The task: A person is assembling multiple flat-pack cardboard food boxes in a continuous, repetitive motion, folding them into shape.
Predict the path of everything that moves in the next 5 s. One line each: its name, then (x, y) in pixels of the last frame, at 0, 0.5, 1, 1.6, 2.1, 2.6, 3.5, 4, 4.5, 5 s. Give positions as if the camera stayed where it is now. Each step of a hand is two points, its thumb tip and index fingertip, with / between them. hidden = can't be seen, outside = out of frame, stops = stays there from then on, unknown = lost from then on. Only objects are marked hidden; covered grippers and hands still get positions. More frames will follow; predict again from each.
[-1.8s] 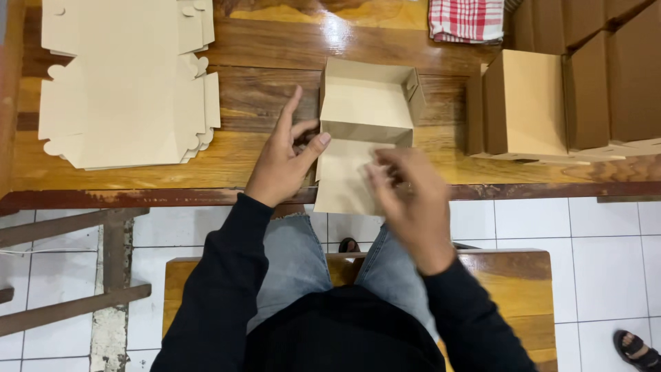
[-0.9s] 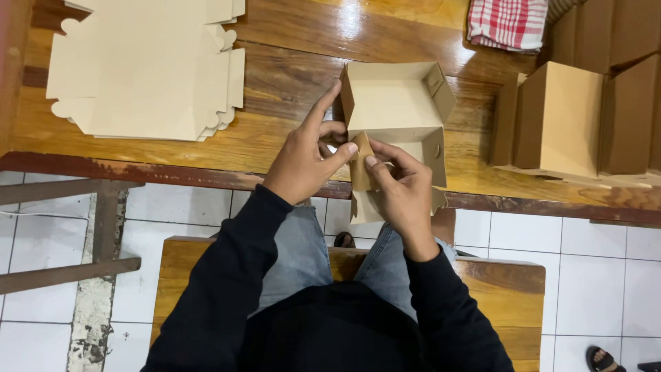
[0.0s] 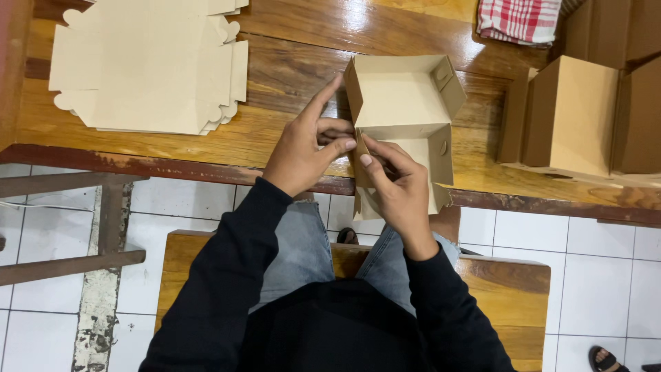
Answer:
open kraft cardboard food box: (403, 131) (402, 129) (407, 128) (415, 130) (413, 127) (418, 120) (420, 112) (422, 108) (426, 108) (434, 108)
left hand: (354, 141)/(338, 74) (374, 146)/(337, 85) (352, 133)/(350, 49) (386, 147)/(350, 64) (361, 206)/(363, 166) (369, 194)/(365, 145) (376, 156)/(366, 126) (404, 169)/(423, 169) (438, 181)/(448, 147) (449, 166)/(445, 106)
right hand: (362, 157)/(363, 138) (428, 147)/(436, 152) (440, 145)/(445, 167) (438, 140)/(451, 169) (456, 180)/(452, 158) (468, 179)/(451, 164) (452, 175)/(441, 166) (444, 181)/(442, 152) (439, 177)/(449, 162) (438, 185)/(436, 164)

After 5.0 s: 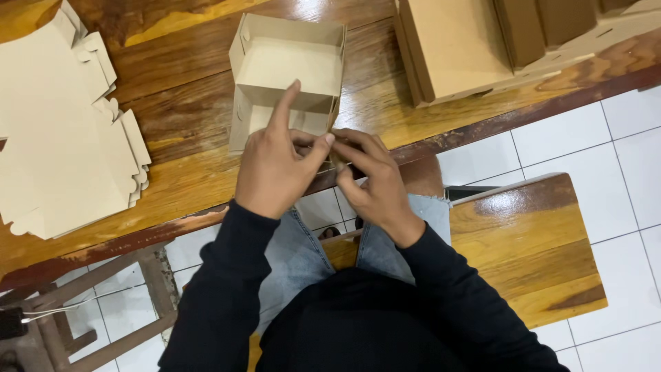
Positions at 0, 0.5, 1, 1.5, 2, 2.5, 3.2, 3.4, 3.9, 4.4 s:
open kraft cardboard food box: (287, 93) (283, 91) (281, 88) (279, 84) (277, 85) (276, 87) (274, 85) (271, 84) (268, 80) (260, 87)
left hand: (326, 142)/(298, 85) (314, 128)/(271, 66) (316, 122)/(272, 68) (321, 123)/(279, 67) (316, 122)/(276, 68) (318, 131)/(281, 70) (314, 130)/(283, 68) (314, 130)/(280, 66) (311, 129)/(275, 66) (311, 148)/(270, 76)
right hand: (338, 161)/(324, 143) (323, 167)/(323, 141) (321, 168)/(320, 143) (325, 165)/(329, 140) (322, 165)/(320, 141) (318, 165)/(326, 138) (319, 162)/(317, 147) (316, 161)/(314, 145) (328, 141)/(325, 132) (316, 148)/(318, 140)

